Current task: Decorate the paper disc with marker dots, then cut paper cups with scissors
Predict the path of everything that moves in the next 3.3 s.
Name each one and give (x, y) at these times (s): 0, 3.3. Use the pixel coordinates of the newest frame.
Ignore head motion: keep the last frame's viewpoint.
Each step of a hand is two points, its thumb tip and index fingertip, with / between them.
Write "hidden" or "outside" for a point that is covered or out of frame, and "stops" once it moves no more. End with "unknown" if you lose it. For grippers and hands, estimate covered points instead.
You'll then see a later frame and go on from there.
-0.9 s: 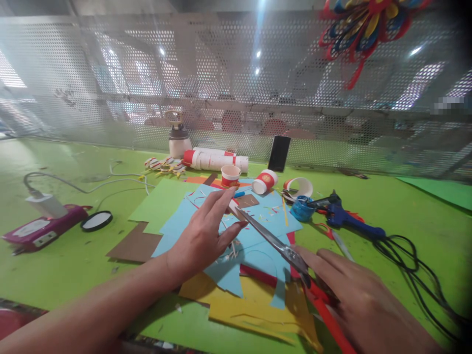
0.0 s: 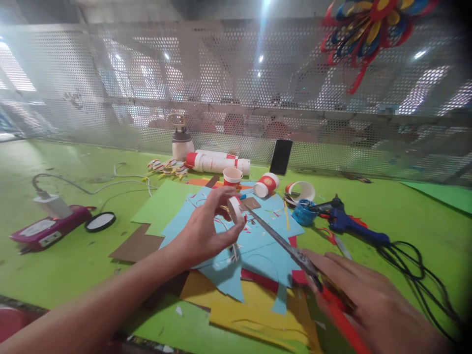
round cut-off paper cup base: (235, 209) (225, 235)
left hand: (241, 223)/(240, 193) (224, 217)/(237, 238)

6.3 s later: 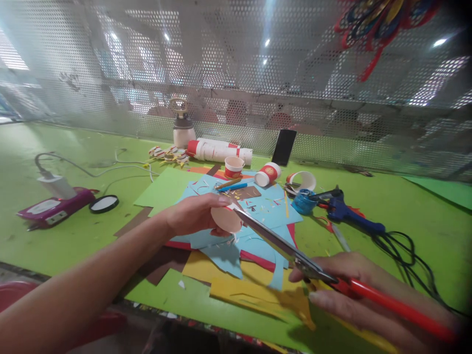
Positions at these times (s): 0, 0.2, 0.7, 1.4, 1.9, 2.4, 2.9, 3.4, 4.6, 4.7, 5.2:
large scissors with red and yellow handles: (317, 272) (315, 272) (314, 271) (316, 228) (290, 236) (291, 244) stops
round cut-off paper cup base: (226, 217) (228, 215) (227, 214) (237, 201) (241, 203) (247, 206) (250, 213) (249, 215) (240, 203) (237, 196) (226, 178)
left hand: (231, 202)/(237, 222) (234, 200)/(239, 218) (234, 202)/(239, 220) (233, 205)/(249, 199) (238, 218)/(252, 193) (248, 223)/(256, 196) (251, 229)/(258, 201) (251, 228)/(257, 204) (244, 213)/(251, 189) (241, 205)/(248, 183) (232, 189)/(231, 167)
right hand: (313, 294)/(298, 275) (303, 286)/(295, 291) (301, 284)/(296, 292) (307, 243)/(298, 232) (301, 246)/(290, 231) (287, 234)/(279, 237) (250, 224)/(256, 231) (258, 218)/(262, 229) (285, 250)/(283, 243) (297, 234)/(293, 225) unknown

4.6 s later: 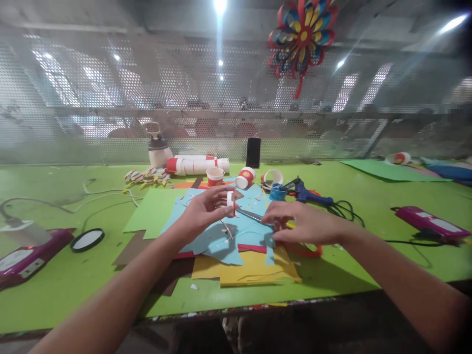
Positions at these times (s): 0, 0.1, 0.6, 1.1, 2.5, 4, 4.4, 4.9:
large scissors with red and yellow handles: (273, 226) (273, 226) (274, 224) (274, 223) (276, 219) (251, 212) (253, 208) (270, 199)
round cut-off paper cup base: (231, 203) (227, 198) (215, 186) (215, 185) (213, 194) (235, 232) (240, 224) (248, 209)
left hand: (236, 209)/(236, 190) (232, 204)/(233, 186) (222, 194)/(217, 177) (222, 192)/(217, 176) (204, 179)/(223, 183) (243, 210)/(244, 235) (239, 202)/(250, 222) (242, 218)/(254, 200)
right hand: (271, 230)/(269, 226) (277, 218)/(273, 213) unknown

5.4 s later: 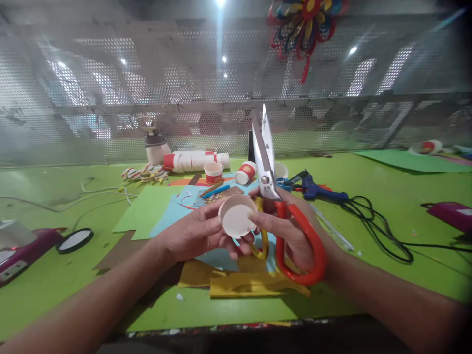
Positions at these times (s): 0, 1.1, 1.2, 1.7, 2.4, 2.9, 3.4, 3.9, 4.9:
large scissors with red and yellow handles: (271, 192) (271, 205) (273, 209) (274, 223) (276, 242) (273, 239) (273, 238) (273, 235) (270, 234)
round cut-off paper cup base: (238, 216) (207, 198) (205, 196) (197, 189) (204, 194) stops
left hand: (223, 220)/(253, 209) (199, 210)/(218, 185) (196, 208)/(215, 185) (182, 196)/(202, 177) (191, 202)/(209, 183) (196, 202)/(211, 181) (196, 204)/(211, 182) (198, 205)/(213, 185) (202, 206)/(211, 186)
right hand: (250, 215)/(253, 199) (261, 210)/(255, 215) (266, 217)/(262, 229) unknown

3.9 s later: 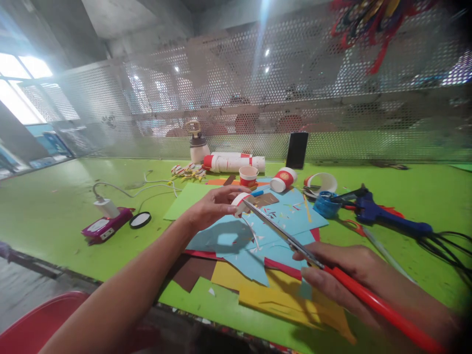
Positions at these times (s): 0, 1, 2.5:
right hand: (299, 269)/(303, 288) (288, 266)/(300, 280) (290, 268)/(300, 286)

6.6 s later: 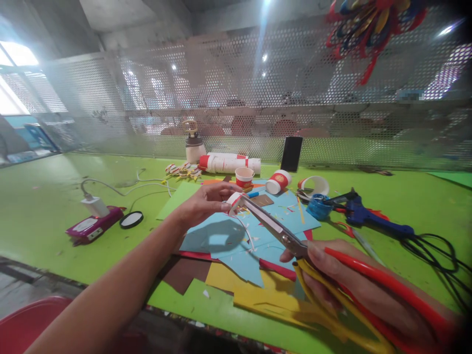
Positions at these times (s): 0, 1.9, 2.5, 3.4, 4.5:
left hand: (230, 209)/(241, 192) (247, 211)/(246, 187) stops
right hand: (314, 256)/(319, 297) (281, 262)/(276, 268) (280, 260)/(284, 270) (281, 261)/(275, 260) (282, 259)/(275, 257)

